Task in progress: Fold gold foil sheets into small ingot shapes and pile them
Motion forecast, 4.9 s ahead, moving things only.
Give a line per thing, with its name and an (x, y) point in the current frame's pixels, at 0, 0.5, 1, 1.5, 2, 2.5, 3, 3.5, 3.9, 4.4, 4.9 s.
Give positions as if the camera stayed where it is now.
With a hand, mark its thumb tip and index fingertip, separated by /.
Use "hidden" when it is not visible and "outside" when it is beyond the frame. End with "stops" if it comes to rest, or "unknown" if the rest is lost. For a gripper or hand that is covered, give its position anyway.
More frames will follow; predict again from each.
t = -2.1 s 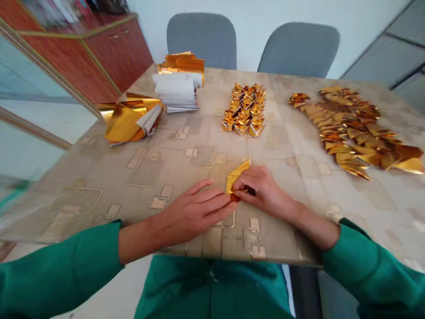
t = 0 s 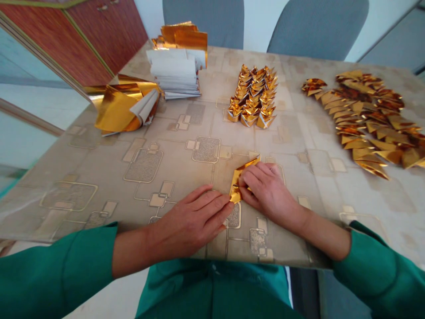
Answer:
folded gold foil piece: (239, 178) (241, 177) (246, 177) (248, 175) (248, 178) (247, 183) (245, 181) (242, 182) (242, 184) (251, 174) (248, 182)
left hand: (224, 226)/(233, 208) (225, 225)/(236, 208) (233, 227)/(239, 207) (238, 211)/(242, 200) (234, 216)/(234, 203) (226, 192)/(232, 191) (228, 189)/(230, 188) (227, 187)/(227, 187) (229, 179)/(241, 170) (240, 169)/(237, 172) (232, 194)/(240, 188)
right hand: (240, 183)/(244, 189) (239, 184)/(244, 187) (257, 202)/(248, 196) (261, 200)/(255, 197) (259, 204)/(253, 200) (262, 177)/(256, 176) (254, 200)/(255, 185) (254, 189)/(253, 186) (257, 183)/(256, 182) (267, 183)/(254, 179) (260, 196)/(257, 194)

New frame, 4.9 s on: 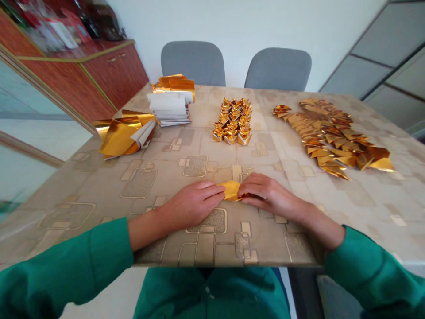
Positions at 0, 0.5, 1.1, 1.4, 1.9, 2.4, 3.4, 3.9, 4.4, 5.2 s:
left hand: (217, 202)/(226, 197) (217, 204)/(224, 197) (209, 207)/(216, 197) (197, 206)/(206, 199) (215, 203)/(224, 196) (214, 203)/(228, 191) (212, 205)/(226, 193) (214, 206)/(229, 192) (215, 203)/(229, 193) (210, 224)/(228, 196)
right hand: (241, 201)/(239, 201) (238, 197)/(226, 186) (238, 200)/(227, 187) (238, 201)/(226, 186) (242, 198)/(235, 194) (233, 181)/(237, 183) (233, 183)/(236, 180) (231, 182)/(233, 186) (230, 187)/(230, 184) (232, 192)/(235, 186)

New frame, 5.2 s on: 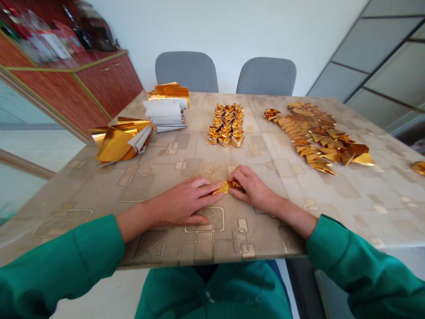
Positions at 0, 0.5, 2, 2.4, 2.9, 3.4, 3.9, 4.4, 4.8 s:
folded gold foil piece: (226, 187) (226, 187) (226, 187) (227, 183) (225, 163) (222, 169) (225, 173) (225, 170) (224, 166)
left hand: (208, 223)/(224, 196) (210, 225)/(223, 196) (223, 188)/(226, 182) (226, 180)/(225, 183) (225, 164)/(219, 166) (221, 165)/(213, 168) (221, 173)/(220, 170) (223, 174)/(220, 172) (229, 176)/(221, 177)
right hand: (229, 191)/(231, 185) (239, 182)/(232, 184) (235, 180)/(235, 181) (238, 170)/(238, 171) (224, 178)/(228, 172) (233, 172)/(233, 166) (232, 184)/(225, 180) (233, 189)/(225, 184) (232, 173)/(239, 181)

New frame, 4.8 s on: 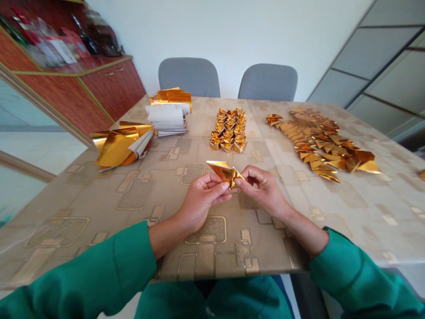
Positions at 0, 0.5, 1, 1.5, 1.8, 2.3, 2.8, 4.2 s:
right hand: (235, 181)/(242, 189) (232, 187)/(239, 191) (233, 186)/(238, 190) (232, 187)/(237, 188) (234, 185)/(239, 180) (231, 189)/(239, 189) (233, 185)/(240, 188) (234, 181)/(241, 192)

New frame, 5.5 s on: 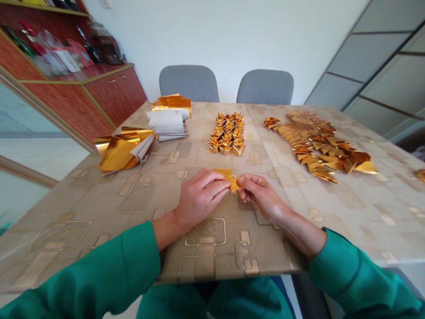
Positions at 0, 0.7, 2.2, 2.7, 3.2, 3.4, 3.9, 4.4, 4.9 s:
folded gold foil piece: (228, 179) (227, 190) (227, 184) (228, 182) (229, 185) (227, 181) (225, 180) (228, 179) (229, 180)
left hand: (227, 191)/(233, 187) (229, 186)/(223, 189) (226, 183)/(219, 184) (229, 185)/(223, 187) (232, 187)/(225, 190) (229, 183)/(222, 186) (221, 177)/(217, 180) (226, 181)/(221, 186) (230, 185)/(222, 186)
right hand: (238, 178)/(241, 193) (236, 178)/(237, 181) (228, 202)/(223, 201) (228, 187)/(235, 178) (229, 190)/(235, 182) (232, 185)/(234, 183) (231, 192)/(225, 184) (232, 188)/(235, 188) (232, 184)/(238, 189)

